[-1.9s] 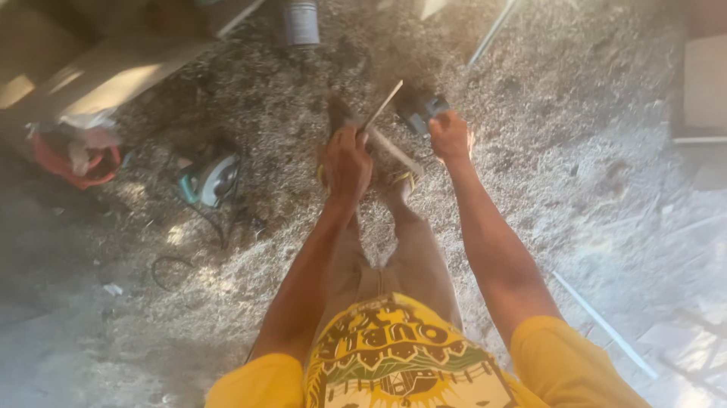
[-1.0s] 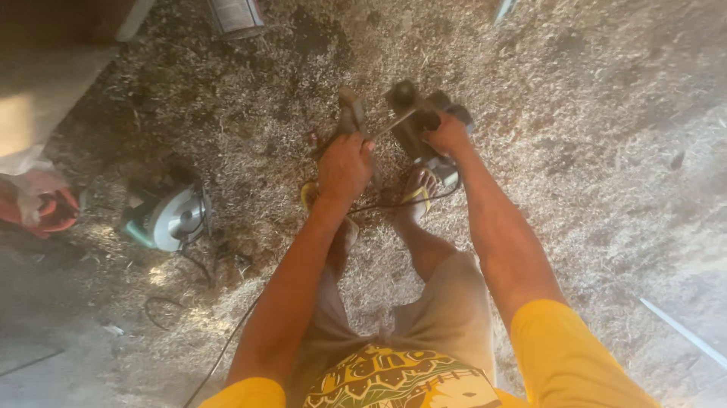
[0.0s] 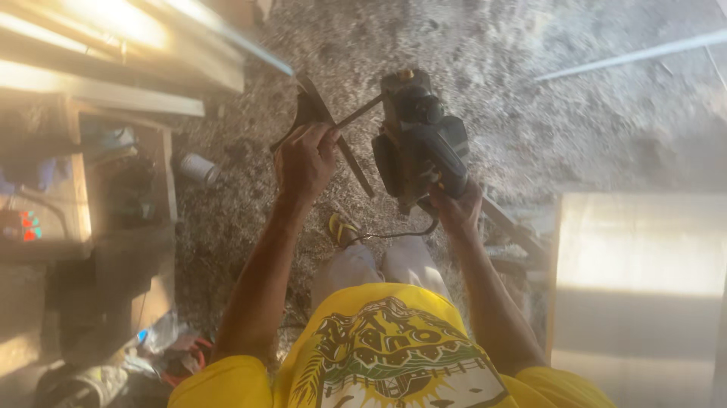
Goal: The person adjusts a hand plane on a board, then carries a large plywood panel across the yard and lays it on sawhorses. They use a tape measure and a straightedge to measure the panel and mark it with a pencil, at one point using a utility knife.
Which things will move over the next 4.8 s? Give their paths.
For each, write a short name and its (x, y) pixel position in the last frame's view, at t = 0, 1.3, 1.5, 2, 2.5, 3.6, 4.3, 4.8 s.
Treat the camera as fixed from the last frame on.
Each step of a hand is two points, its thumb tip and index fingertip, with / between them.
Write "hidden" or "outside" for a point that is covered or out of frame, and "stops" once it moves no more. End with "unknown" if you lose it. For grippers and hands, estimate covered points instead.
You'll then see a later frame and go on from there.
dark electric hand planer: (418, 141) outside outside outside outside outside outside outside
planer fence guide with rod: (319, 117) outside outside outside outside outside stops
left hand: (332, 129)/(331, 127) outside outside outside outside outside outside outside
right hand: (432, 186)/(437, 180) outside outside outside outside outside outside outside

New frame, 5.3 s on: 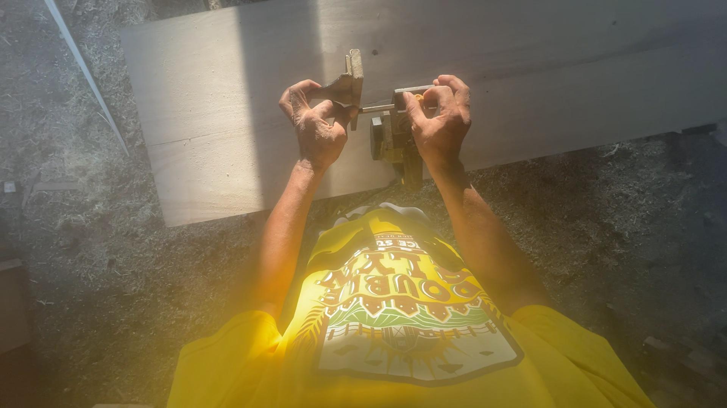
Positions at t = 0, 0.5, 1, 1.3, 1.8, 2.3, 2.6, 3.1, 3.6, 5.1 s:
right hand: (407, 96)/(424, 100) (416, 98)/(430, 90) (421, 107)/(427, 88) (412, 103)/(425, 93) (422, 111)/(428, 84) (421, 113)/(423, 85) (421, 115)/(421, 88) (406, 110)/(428, 86) (408, 110)/(424, 86) (418, 111)/(424, 89)

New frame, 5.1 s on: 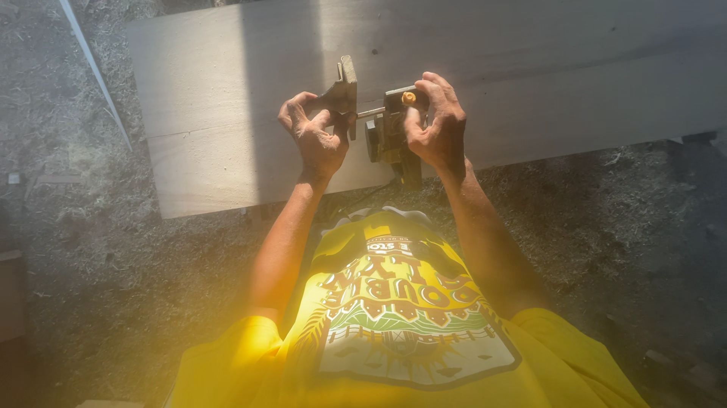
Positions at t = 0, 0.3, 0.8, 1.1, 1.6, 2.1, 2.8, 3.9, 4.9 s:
planer fence guide with rod: (342, 95) (352, 92) (359, 91) (357, 89) (358, 89) (360, 92) (362, 95) stops
left hand: (354, 115)/(346, 116) (362, 113)/(354, 116) (365, 112)/(358, 114) (363, 112)/(355, 113) (347, 126)/(349, 119) (359, 119)/(357, 118) (367, 120)/(363, 120) stops
right hand: (413, 106)/(419, 84) (416, 111)/(417, 83) (392, 116)/(412, 93) (408, 106)/(409, 87) (408, 108)/(413, 92) (401, 107)/(413, 101) (406, 111)/(417, 100) (404, 109)/(411, 100) (403, 131)/(413, 90)

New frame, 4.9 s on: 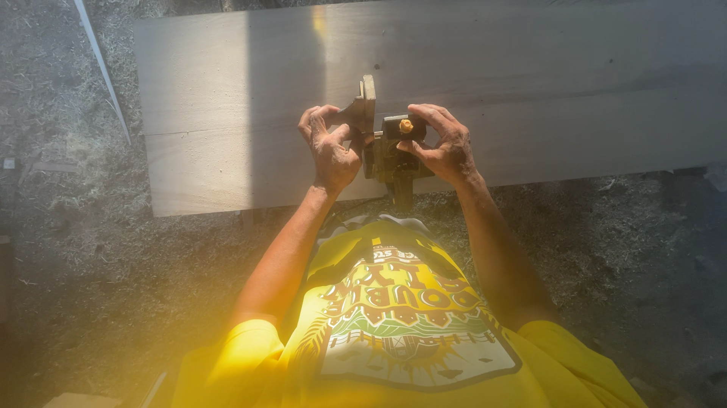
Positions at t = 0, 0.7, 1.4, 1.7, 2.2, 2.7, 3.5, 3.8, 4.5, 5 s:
planer fence guide with rod: (361, 111) (364, 108) (365, 106) (364, 111) (368, 107) (371, 104) (377, 103) (384, 102) (390, 103) (389, 109)
left hand: (365, 136)/(359, 135) (369, 135)/(360, 133) (356, 140)/(356, 134) (375, 138)/(365, 132) (375, 136)/(367, 127) (368, 130)/(363, 125) (377, 139)/(377, 129) (379, 138)/(382, 129) (370, 143)/(380, 132) (373, 147)/(379, 135)
right hand: (399, 146)/(410, 107) (406, 139)/(421, 98) (406, 132)/(405, 115) (404, 128)/(408, 116) (404, 132)/(409, 116) (404, 123)/(415, 112) (401, 132)/(410, 120) (404, 134)/(409, 119) (418, 132)/(408, 118) (410, 138)/(409, 117)

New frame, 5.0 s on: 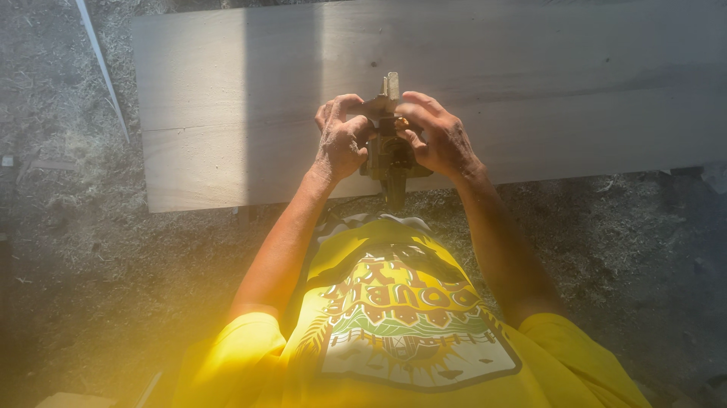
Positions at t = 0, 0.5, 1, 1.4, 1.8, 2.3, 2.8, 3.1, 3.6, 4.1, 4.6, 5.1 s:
dark electric hand planer: (392, 158) (394, 161) (392, 160) (392, 161) (388, 160) (387, 159) (384, 158) (390, 161) (394, 160) (386, 157) (381, 156) (331, 205)
planer fence guide with rod: (383, 104) (384, 107) (383, 104) (382, 103) (382, 103) (379, 103) (379, 100) (388, 101) (391, 103) (370, 99) (352, 112) (285, 190)
left hand: (366, 143)/(372, 131) (368, 150)/(371, 137) (366, 146)/(371, 132) (365, 148)/(371, 135) (365, 148)/(370, 131) (363, 148)/(365, 129) (363, 146)/(367, 126) (372, 147)/(374, 128) (374, 147)/(378, 129) (363, 138)/(354, 125) (394, 155)/(369, 138) (348, 206)/(313, 203)
right hand: (403, 133)/(402, 112) (389, 137)/(412, 126) (398, 138)/(404, 117) (396, 138)/(404, 115) (398, 140)/(398, 123) (392, 130)/(409, 122) (393, 131)/(395, 119) (396, 136)/(416, 119) (411, 138)/(410, 123) (386, 128)/(398, 114) (377, 129)/(383, 122) (322, 195)/(314, 189)

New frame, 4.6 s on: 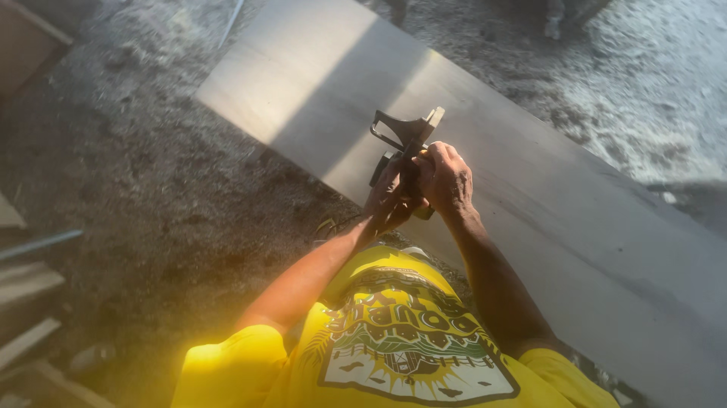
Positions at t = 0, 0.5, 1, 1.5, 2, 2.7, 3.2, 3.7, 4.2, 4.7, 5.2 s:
dark electric hand planer: (407, 181) (341, 188) (192, 282) (99, 375) (80, 358) (133, 340) (145, 319) (141, 308) (141, 308) (141, 308) hidden
planer fence guide with rod: (411, 131) (319, 148) (148, 266) (54, 380) (51, 377) (108, 335) (114, 315) (110, 310) (110, 310) hidden hidden
left hand: (417, 188)/(408, 162) (354, 199)/(330, 176) (205, 274)/(179, 277) (109, 359)/(86, 383) (89, 350)/(72, 372) (131, 318)/(116, 329) (135, 295)/(123, 307) (113, 286)/(104, 300) (111, 248)/(116, 249) (201, 209)/(204, 203) (232, 159)/(234, 155)
right hand: (419, 159)/(428, 156) (342, 175)/(340, 165) (178, 270)/(180, 259) (78, 359)/(76, 352) (47, 340)/(43, 335) (106, 318)/(106, 313) (104, 299)/(105, 294) (94, 284)/(99, 277) (66, 232)/(76, 228) (169, 179)/(179, 175) (226, 132)/(235, 130)

